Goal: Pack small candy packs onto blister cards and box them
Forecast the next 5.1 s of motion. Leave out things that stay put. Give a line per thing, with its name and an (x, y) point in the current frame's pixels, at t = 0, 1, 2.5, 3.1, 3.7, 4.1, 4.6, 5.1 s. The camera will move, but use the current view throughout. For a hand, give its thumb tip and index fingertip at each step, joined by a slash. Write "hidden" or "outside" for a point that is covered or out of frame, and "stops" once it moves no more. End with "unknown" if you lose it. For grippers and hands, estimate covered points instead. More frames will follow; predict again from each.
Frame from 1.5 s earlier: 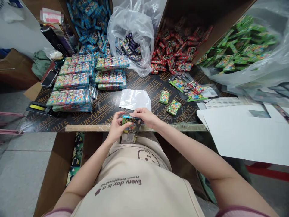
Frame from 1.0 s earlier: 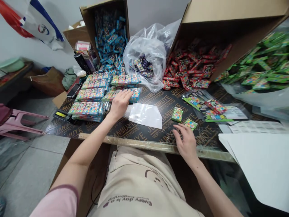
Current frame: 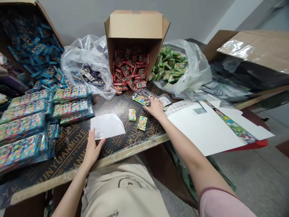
clear sleeve with printed card: (147, 99) (147, 106) (98, 166) (96, 151) (107, 156) (102, 166) stops
left hand: (104, 137)/(95, 128) (103, 157)/(97, 143) (94, 157)/(101, 151) (88, 147)/(91, 148) (101, 157)/(102, 151) (81, 149)/(91, 151) (93, 155)/(93, 151) (97, 156)/(96, 156)
right hand: (146, 106)/(151, 98) (151, 115)/(148, 113) (105, 141)/(108, 124) (97, 165)/(97, 154) (107, 135)/(104, 133) (98, 143)/(101, 143) (103, 146)/(104, 143) (101, 151)/(104, 150)

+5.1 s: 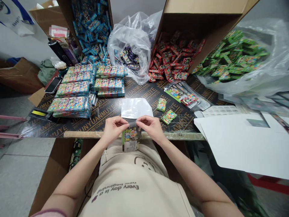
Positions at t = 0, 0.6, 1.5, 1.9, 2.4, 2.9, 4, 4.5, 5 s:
clear sleeve with printed card: (131, 137) (130, 133) (118, 123) stops
blue candy box: hidden hidden hidden hidden hidden hidden (129, 115) (132, 140) (145, 118)
left hand: (131, 125)/(129, 125) (117, 118)/(116, 116) (112, 122)/(110, 117) (109, 121)/(107, 115) (109, 119)/(108, 114) (109, 120)/(108, 115) (125, 118)/(123, 118) (131, 132)/(134, 116) (124, 130)/(127, 113)
right hand: (135, 122)/(136, 123) (133, 114)/(131, 108) (128, 67)/(129, 65) (101, 63)/(99, 62) (104, 63)/(105, 62) unknown

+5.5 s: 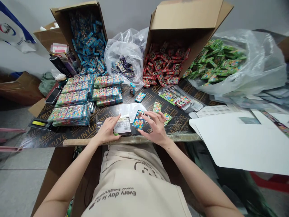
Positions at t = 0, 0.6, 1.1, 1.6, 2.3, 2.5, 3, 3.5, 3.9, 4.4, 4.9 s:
clear sleeve with printed card: (116, 125) (120, 126) (119, 126) (116, 121) (116, 114) (113, 114) (112, 120) (114, 122) stops
blue candy box: (140, 119) (136, 123) (138, 123) (135, 119) (129, 108) hidden hidden hidden hidden hidden hidden
purple candy box: hidden hidden hidden hidden hidden hidden hidden (122, 68) (128, 64) (142, 106) (136, 123)
left hand: (119, 134)/(121, 114) (124, 135)/(128, 120) (130, 131)/(135, 120) (125, 128)/(126, 109) (124, 119)/(124, 103) (125, 116)/(124, 101) (125, 118)/(125, 111) (128, 121)/(128, 115) (128, 126)/(130, 118) (131, 110)/(134, 112) (134, 124)/(130, 114)
right hand: (139, 128)/(141, 116) (137, 129)/(135, 117) (139, 129)/(138, 117) (136, 127)/(134, 115) (131, 117)/(133, 99) (126, 117)/(124, 101) (127, 76)/(125, 69) (120, 72)/(125, 65) (127, 67)/(130, 68) (141, 108)/(139, 105) (137, 130)/(137, 112)

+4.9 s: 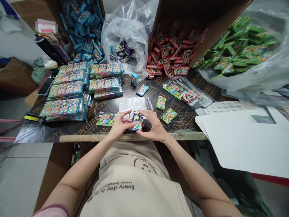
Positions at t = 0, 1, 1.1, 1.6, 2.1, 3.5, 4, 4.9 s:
clear sleeve with printed card: (113, 119) (115, 120) (116, 122) (114, 117) (108, 126) (108, 123) (112, 123) (113, 122)
red candy box: hidden hidden hidden hidden hidden (136, 118) (133, 123) hidden
left hand: (135, 123)/(130, 110) (124, 128)/(123, 103) (124, 129)/(124, 103) (125, 125)/(117, 99) (120, 129)/(121, 116) (121, 131)/(119, 113) (116, 132)/(116, 108) (120, 130)/(117, 107)
right hand: (139, 130)/(140, 110) (140, 130)/(136, 113) (139, 131)/(137, 111) (150, 112)/(152, 96) (165, 84)/(170, 74) (136, 126)/(137, 110) (135, 132)/(133, 115) (154, 111)/(160, 95)

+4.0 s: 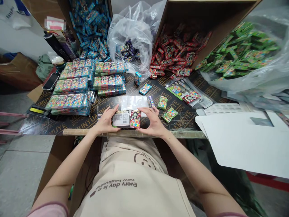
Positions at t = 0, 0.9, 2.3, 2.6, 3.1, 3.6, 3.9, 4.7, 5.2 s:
clear sleeve with printed card: (114, 119) (116, 117) (115, 119) (120, 115) (137, 114) (139, 116) (140, 117) (140, 120) (138, 116)
white sticker sheet: (134, 103) (134, 103) (134, 103) (134, 103) (134, 103) (134, 103) (134, 103) (133, 106) (127, 99)
green candy box: (163, 102) (163, 102) (137, 118) (134, 113) hidden hidden hidden hidden hidden
left hand: (119, 127)/(119, 104) (122, 126)/(120, 103) (117, 127)/(122, 108) (121, 123)/(121, 101) (128, 103)/(134, 103) (135, 104)/(136, 103) (141, 107)/(138, 104) (130, 99)/(128, 101) (125, 102)/(122, 100)
right hand: (137, 128)/(136, 110) (156, 108)/(162, 93) (137, 126)/(138, 111) (136, 122)/(140, 101) (140, 95)/(144, 91) (147, 100)/(146, 96) (148, 104)/(146, 102) (149, 115)/(148, 116) (150, 110)/(151, 108)

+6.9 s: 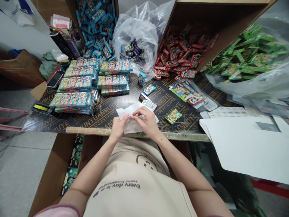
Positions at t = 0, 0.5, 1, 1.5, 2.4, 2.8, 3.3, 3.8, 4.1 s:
clear sleeve with printed card: (144, 113) (144, 113) (144, 113) (144, 113) (147, 114) (147, 117) (147, 118) (147, 117) (141, 99)
white sticker sheet: (132, 118) (131, 113) (133, 113) (141, 111) (116, 109) stops
left hand: (129, 114)/(131, 116) (123, 109)/(124, 110) (124, 109)/(127, 110) (125, 111)/(130, 110) (146, 104)/(144, 93) (149, 108)/(148, 105) (145, 110)/(145, 107) (152, 109)/(149, 101) (127, 88)/(124, 89)
right hand: (132, 115)/(132, 117) (144, 110)/(144, 111) (133, 116)/(134, 104) (136, 117)/(130, 112) (149, 105)/(176, 82) (164, 92)/(186, 55) (145, 102)/(144, 74) (145, 100)/(153, 75) (165, 98)/(175, 88)

